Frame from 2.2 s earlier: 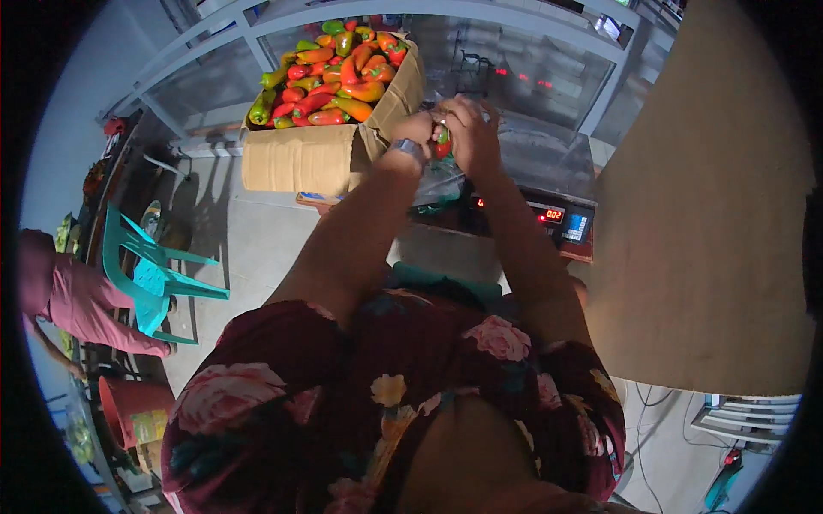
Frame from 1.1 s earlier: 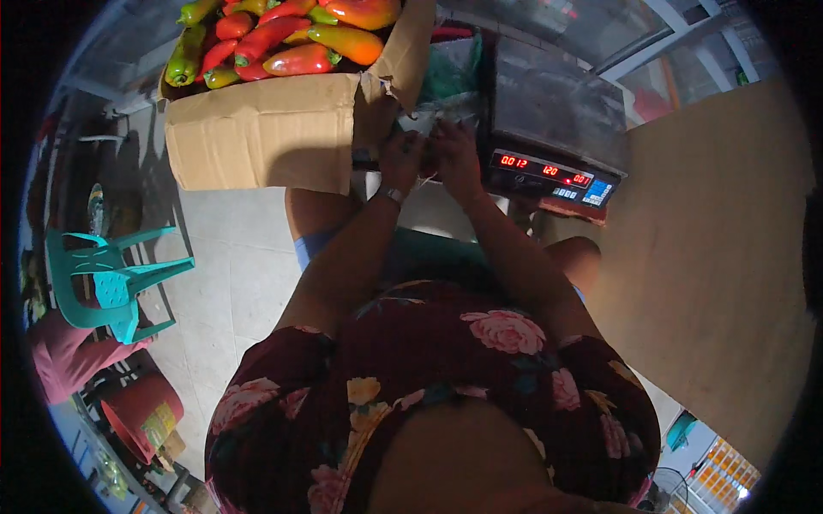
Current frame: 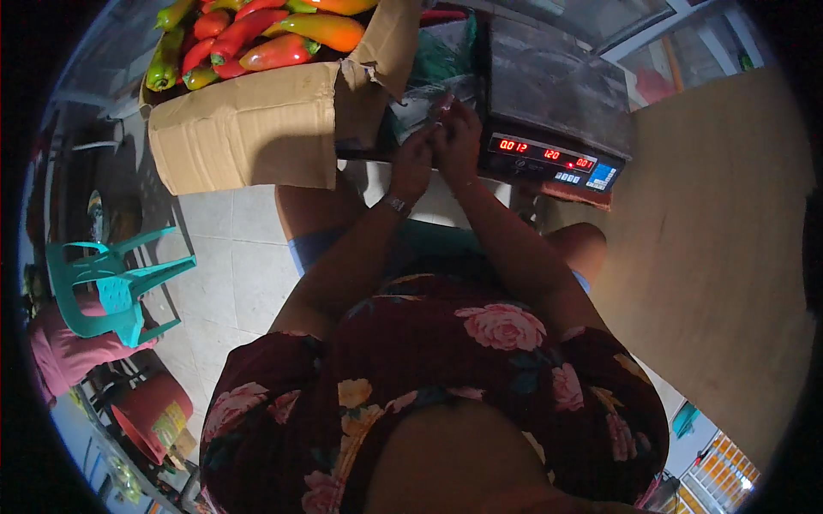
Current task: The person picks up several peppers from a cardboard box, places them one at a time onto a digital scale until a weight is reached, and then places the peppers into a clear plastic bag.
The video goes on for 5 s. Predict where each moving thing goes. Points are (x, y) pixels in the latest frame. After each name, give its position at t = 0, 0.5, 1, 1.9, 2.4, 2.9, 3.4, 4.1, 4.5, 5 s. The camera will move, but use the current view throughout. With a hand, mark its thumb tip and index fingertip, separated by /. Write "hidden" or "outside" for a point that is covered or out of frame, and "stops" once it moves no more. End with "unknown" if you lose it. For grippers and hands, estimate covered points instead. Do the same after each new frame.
filled clear bag of peppers: (440, 122) (448, 114) (452, 115) (431, 132) (431, 135) (444, 147) (436, 141) (431, 141) (432, 135) (424, 138)
left hand: (430, 141)/(436, 125) (438, 129)/(434, 128) (440, 126)/(435, 124) (420, 123)/(419, 123) (423, 124)/(424, 124) (441, 125)/(439, 121) (438, 123)/(437, 116) (428, 120)/(427, 118) (425, 122)/(423, 116) (423, 124)/(421, 120)
right hand: (437, 128)/(443, 114) (444, 127)/(444, 120) (446, 126)/(462, 108) (431, 129)/(432, 119) (433, 126)/(435, 119) (443, 114)/(440, 110) (442, 110)/(439, 106) (436, 127)/(438, 110) stops

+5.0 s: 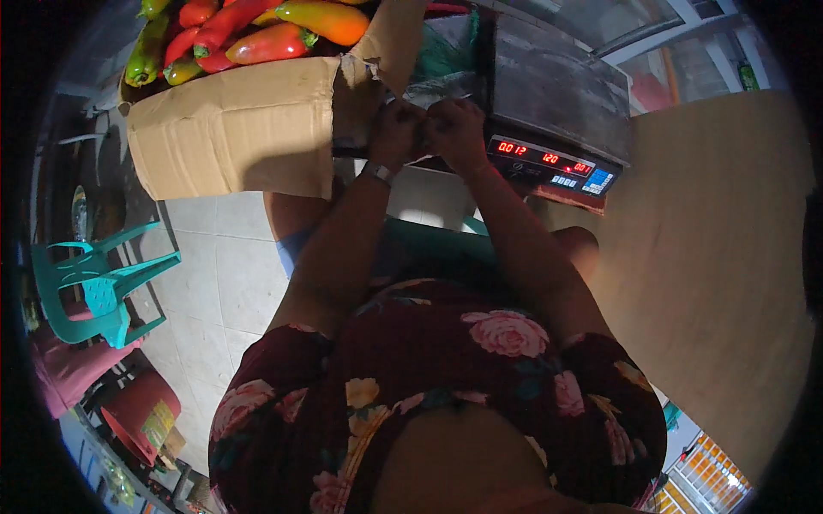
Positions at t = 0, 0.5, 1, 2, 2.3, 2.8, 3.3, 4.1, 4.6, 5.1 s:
filled clear bag of peppers: (422, 136) (431, 135) (481, 136) (588, 188) (581, 230) hidden hidden hidden hidden hidden
left hand: (421, 121)/(420, 118) (422, 121)/(419, 117) (452, 103)/(453, 76) (584, 155)/(585, 101) (566, 219)/(578, 179) (399, 201)/(394, 191) (390, 173)/(386, 162) (425, 62)/(423, 50) (397, 193)/(400, 187) (420, 146)/(416, 125)
right hand: (429, 124)/(436, 114) (424, 133)/(431, 121) (506, 120)/(498, 117) (638, 229)/(644, 177) (577, 253)/(604, 216) (539, 326)/(551, 307) (531, 358)/(538, 352) (558, 238)/(561, 226) (423, 114)/(419, 107) (435, 103)/(432, 98)

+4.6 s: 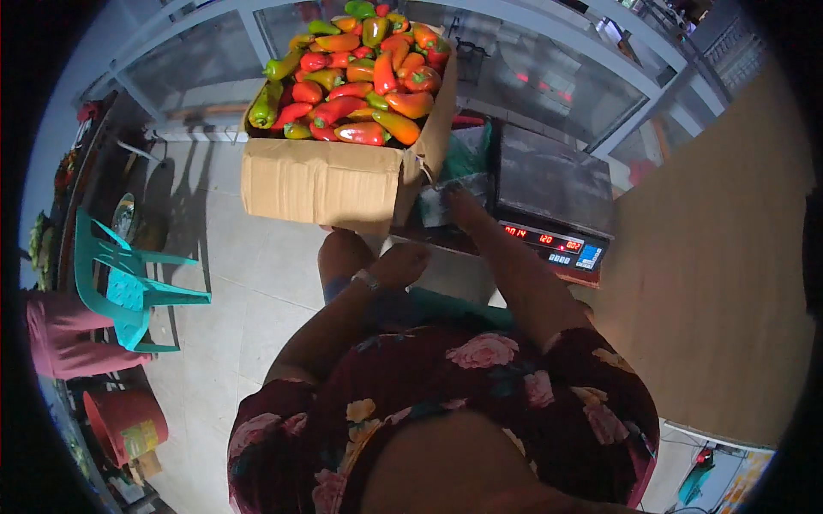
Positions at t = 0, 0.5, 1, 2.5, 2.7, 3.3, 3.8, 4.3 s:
yellow-orange pepper: (397, 126) (397, 126) (397, 120) (565, 181) stops
orange-red pepper: hidden hidden hidden hidden hidden (573, 158) (564, 183) (564, 183)
small metal stapler: hidden hidden hidden (581, 186) (605, 179) (590, 177) (598, 188) (591, 183)
left hand: (424, 261)/(427, 259) (444, 232)/(441, 215) (353, 110)/(347, 100) (429, 67)/(399, 65) (385, 62)/(355, 60) (540, 160)/(527, 146) (445, 220)/(443, 203) (461, 221)/(460, 211)
right hand: (447, 208)/(444, 202) (457, 199)/(455, 195) (393, 133)/(385, 106) (570, 180)/(570, 163) (599, 177)/(596, 161) (574, 173)/(580, 163) (585, 183)/(586, 175) (577, 174)/(575, 165)

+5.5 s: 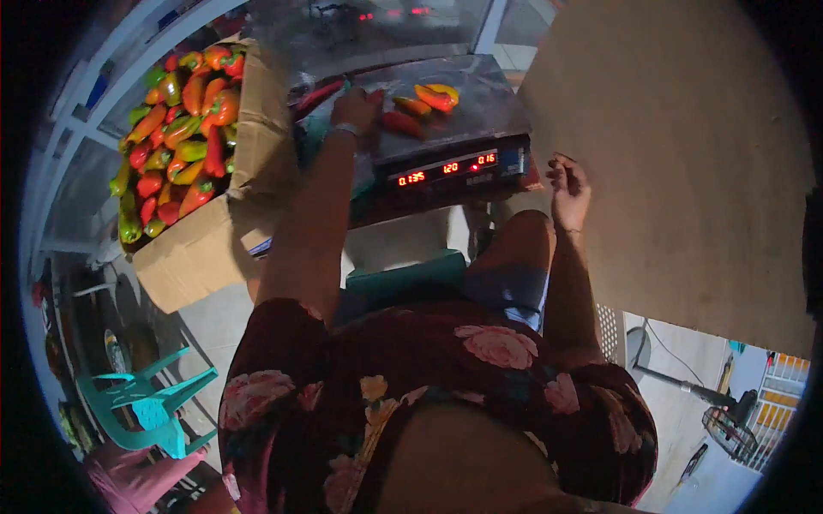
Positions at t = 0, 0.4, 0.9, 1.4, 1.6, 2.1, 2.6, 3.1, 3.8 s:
short red pepper: (373, 100) (378, 102) (378, 102) (309, 116) (275, 125) (181, 164) (163, 223) stops
slender red pepper: (215, 152) (215, 152) (215, 152) (215, 152) (218, 151) (483, 68) (473, 119) stops
left hand: (377, 95)/(361, 95) (367, 84)/(348, 91) (346, 104)/(335, 114) (378, 102)/(374, 96) (389, 188)/(385, 150) (183, 178)/(165, 173) (352, 222)/(346, 216) (348, 235)/(344, 230) (333, 208)/(326, 194)
right hand: (552, 165)/(549, 156) (555, 175)/(551, 167) (538, 174)/(532, 169) (301, 127)/(288, 119) (220, 138)/(208, 140) (472, 71)/(479, 75) (489, 106)/(499, 105) (497, 110)/(499, 110) (345, 188)/(340, 183)

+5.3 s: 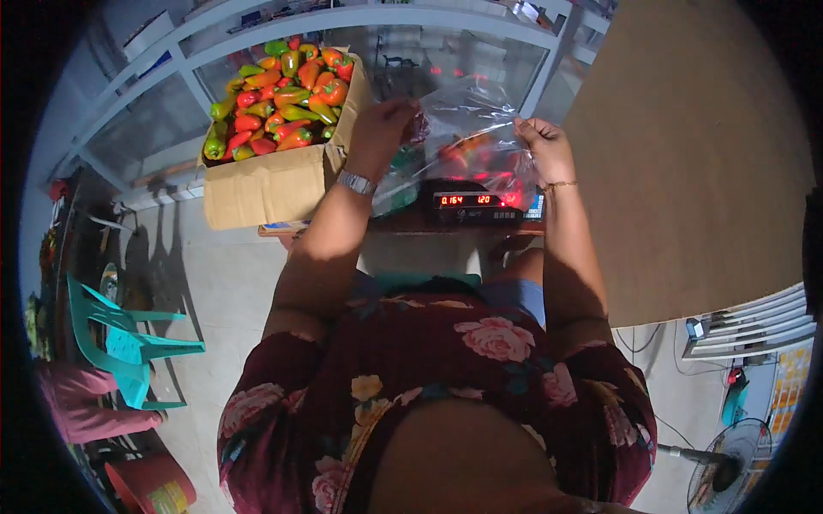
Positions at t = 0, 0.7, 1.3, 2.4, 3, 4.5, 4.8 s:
clear plastic bag: (469, 141) (449, 178) (420, 131) (396, 132) (396, 141) (396, 192) (406, 199)
left hand: (417, 109)/(419, 115) (419, 134)/(421, 133) (332, 110)/(339, 104) (351, 125)/(347, 126) (360, 137)/(357, 137) (377, 198)/(381, 192) (392, 211)/(391, 203)
right hand: (515, 119)/(517, 136) (465, 148)/(459, 140) (440, 108)/(441, 100) (444, 123)/(446, 120) (445, 120)/(450, 108) (445, 180)/(445, 179) (446, 180)/(442, 178)

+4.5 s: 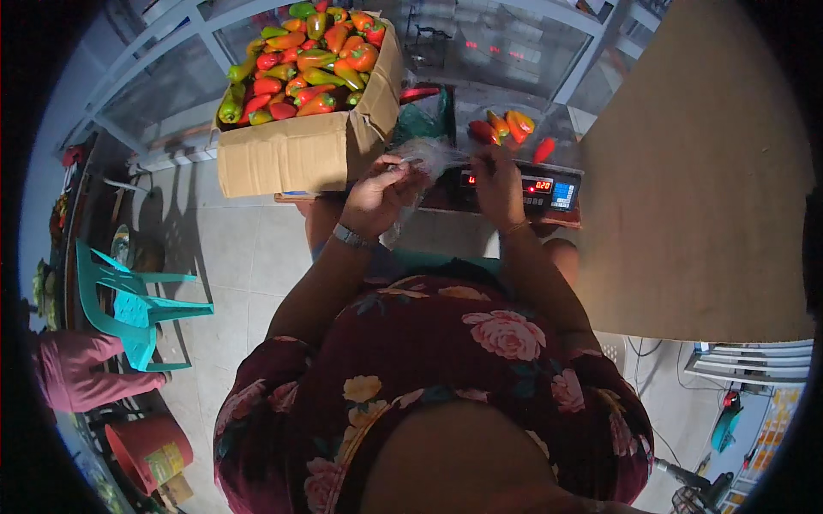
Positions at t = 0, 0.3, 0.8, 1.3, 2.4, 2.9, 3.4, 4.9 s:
long red pepper: (482, 134) (482, 134) (482, 134) (482, 134) (473, 125) (451, 114) hidden hidden
yellow-orange pepper: (522, 122) (522, 122) (522, 122) (522, 122) (522, 122) (522, 122) (522, 122) (492, 123)
orange-red pepper: (514, 128) (514, 128) (514, 128) (514, 128) hidden hidden hidden (487, 110)
clear plastic bag: (424, 167) (434, 175) (447, 194) (453, 182) (439, 154) (437, 154) (441, 146) (431, 139)
left hand: (404, 171)/(408, 165) (418, 186)/(418, 177) (429, 198)/(436, 186) (430, 191)/(425, 184) (409, 165)/(415, 145) (417, 169)/(414, 144) (422, 153)/(424, 125) (424, 156)/(418, 120)
right hand: (477, 159)/(478, 157) (478, 159)/(474, 156) (470, 184)/(472, 170) (482, 189)/(482, 171) (473, 146)/(470, 138) (461, 124)/(462, 112) (481, 116)/(483, 109) (493, 115)/(484, 105)

